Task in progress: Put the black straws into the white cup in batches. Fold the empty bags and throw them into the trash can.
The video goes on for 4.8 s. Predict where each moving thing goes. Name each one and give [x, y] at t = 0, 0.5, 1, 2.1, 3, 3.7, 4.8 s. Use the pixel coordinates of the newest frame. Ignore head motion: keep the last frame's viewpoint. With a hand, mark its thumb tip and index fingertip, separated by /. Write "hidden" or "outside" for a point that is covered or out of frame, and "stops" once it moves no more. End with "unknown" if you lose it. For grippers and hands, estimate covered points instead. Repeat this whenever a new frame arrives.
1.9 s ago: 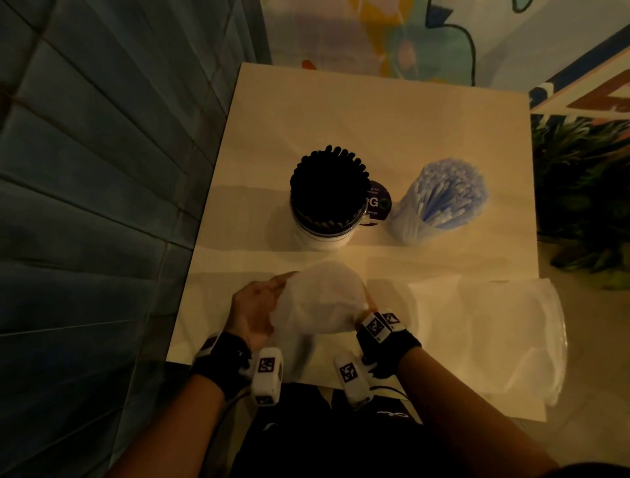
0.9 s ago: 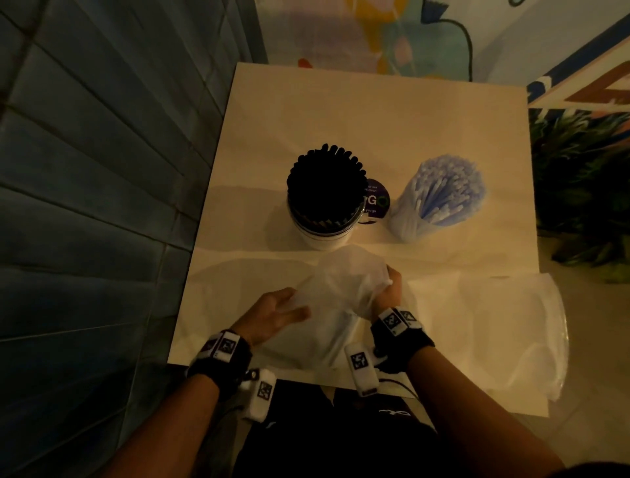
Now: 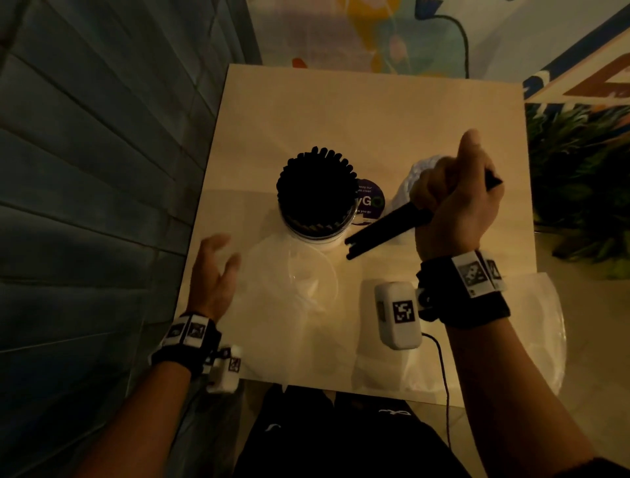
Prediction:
translucent plastic bag: [276, 301] [276, 301] [276, 301] [276, 301] [276, 301] [248, 342] [263, 361]
bunch of black straws: [418, 215] [378, 172] hidden hidden hidden hidden hidden
left hand: [238, 260]/[229, 242] [334, 163]/[321, 139] [319, 154]/[320, 143] [330, 230]/[299, 164] [233, 369]/[230, 374] [212, 370]/[216, 361] [203, 325]/[204, 337]
right hand: [462, 139]/[461, 182] [421, 87]/[408, 130] [308, 191]/[312, 185] [313, 228]/[340, 166] [319, 331]/[319, 302] [345, 323]/[343, 341] [380, 360]/[373, 366]

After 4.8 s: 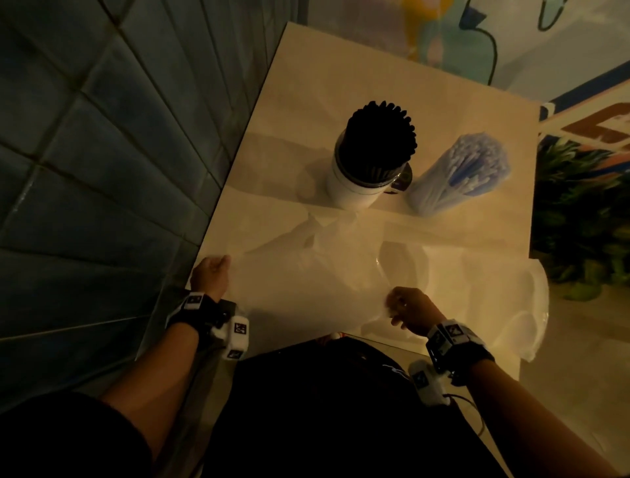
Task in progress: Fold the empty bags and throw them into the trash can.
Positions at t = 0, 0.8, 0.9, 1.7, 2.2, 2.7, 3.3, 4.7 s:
translucent plastic bag: [300, 283] [312, 288] [306, 292] [320, 247] [318, 256] [350, 245] [300, 207] [463, 239]
left hand: [227, 257]/[224, 270] [234, 259]/[241, 258] [227, 264]/[233, 265] [295, 250]/[279, 234] [187, 224]/[204, 229] [309, 234]/[298, 223] [234, 222]/[248, 241] [306, 198]/[303, 210]
right hand: [395, 307]/[388, 310] [355, 238]/[337, 215] [360, 237]/[348, 229] [309, 206]/[310, 217] [366, 175]/[358, 189] [307, 165]/[301, 162] [336, 212]/[352, 171] [305, 219]/[299, 209]

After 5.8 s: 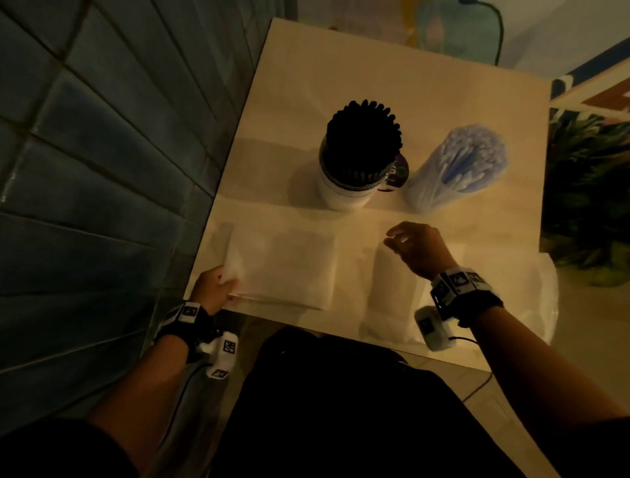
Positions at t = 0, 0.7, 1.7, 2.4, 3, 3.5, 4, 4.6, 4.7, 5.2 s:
translucent plastic bag: [281, 267] [346, 321] [346, 321] [346, 321] hidden hidden hidden hidden hidden hidden
translucent plastic bag: [482, 291] [483, 307] [387, 301] [453, 333] [428, 298] [518, 354] [504, 332] [440, 315] [449, 324] [322, 285]
left hand: [236, 280]/[239, 276] [276, 278]/[270, 267] [248, 251]/[245, 253] [367, 235]/[370, 239] [303, 272]/[299, 280] [360, 240]/[364, 246] [314, 295]/[296, 282] [322, 281]/[315, 256] [320, 267]/[325, 263] [230, 276]/[256, 288]
right hand: [384, 238]/[385, 237] [423, 273]/[425, 255] [415, 239]/[411, 237] [369, 251]/[361, 229] [434, 211]/[426, 218] [381, 236]/[375, 201] [395, 170]/[388, 176] [371, 172]/[364, 181] [369, 164]/[362, 162] [351, 251]/[352, 217]

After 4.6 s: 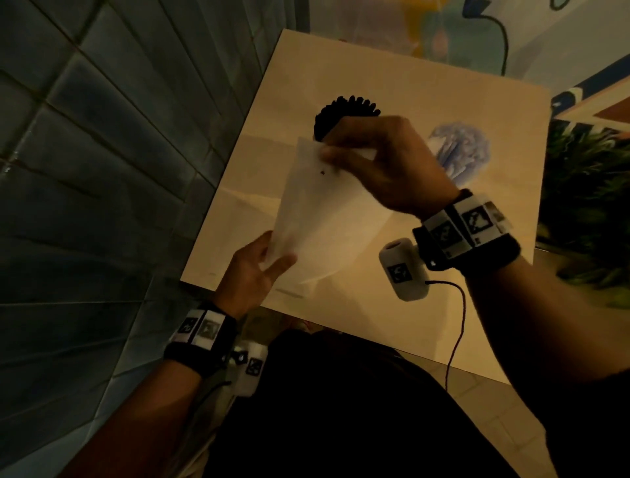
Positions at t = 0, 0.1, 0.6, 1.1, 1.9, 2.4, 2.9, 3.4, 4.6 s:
translucent plastic bag: [323, 217] [320, 214] [257, 217] [266, 260] [248, 256] [257, 257] [258, 250] [303, 222] [362, 266]
left hand: [297, 256]/[293, 233] [293, 240]/[301, 239] [207, 239]/[229, 252] [198, 249]/[190, 225] [202, 222]/[197, 213] [205, 298]/[202, 289] [229, 251]/[227, 264] [245, 212]/[280, 230] [331, 266]/[331, 240]
right hand: [329, 143]/[326, 153] [327, 134]/[325, 135] [327, 230]/[332, 200] [331, 224]/[321, 213] [271, 237]/[268, 235] [280, 245]/[284, 214] [273, 245]/[273, 237] [317, 223]/[313, 210] [389, 235]/[381, 215]

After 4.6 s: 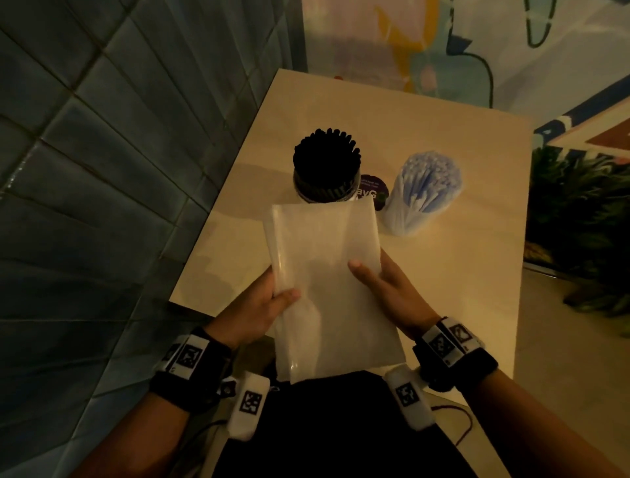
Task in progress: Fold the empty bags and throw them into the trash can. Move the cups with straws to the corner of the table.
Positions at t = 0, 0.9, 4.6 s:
translucent plastic bag: [330, 289] [315, 249] hidden
left hand: [300, 288]/[302, 263] [256, 267]/[267, 279] [273, 231]/[284, 197]
right hand: [353, 260]/[351, 240] [331, 253]/[313, 248] [415, 284]/[436, 238]

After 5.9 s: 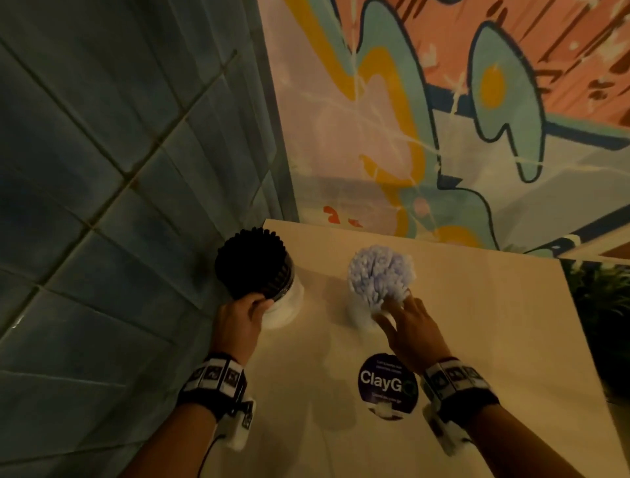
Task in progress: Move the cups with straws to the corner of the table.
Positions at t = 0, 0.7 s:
white cup of black straws: [261, 276] [266, 210]
clear cup of blue straws: [378, 284] [331, 231]
left hand: [268, 302]/[264, 303] [272, 229]/[269, 231]
right hand: [378, 319]/[381, 308] [329, 259]/[335, 251]

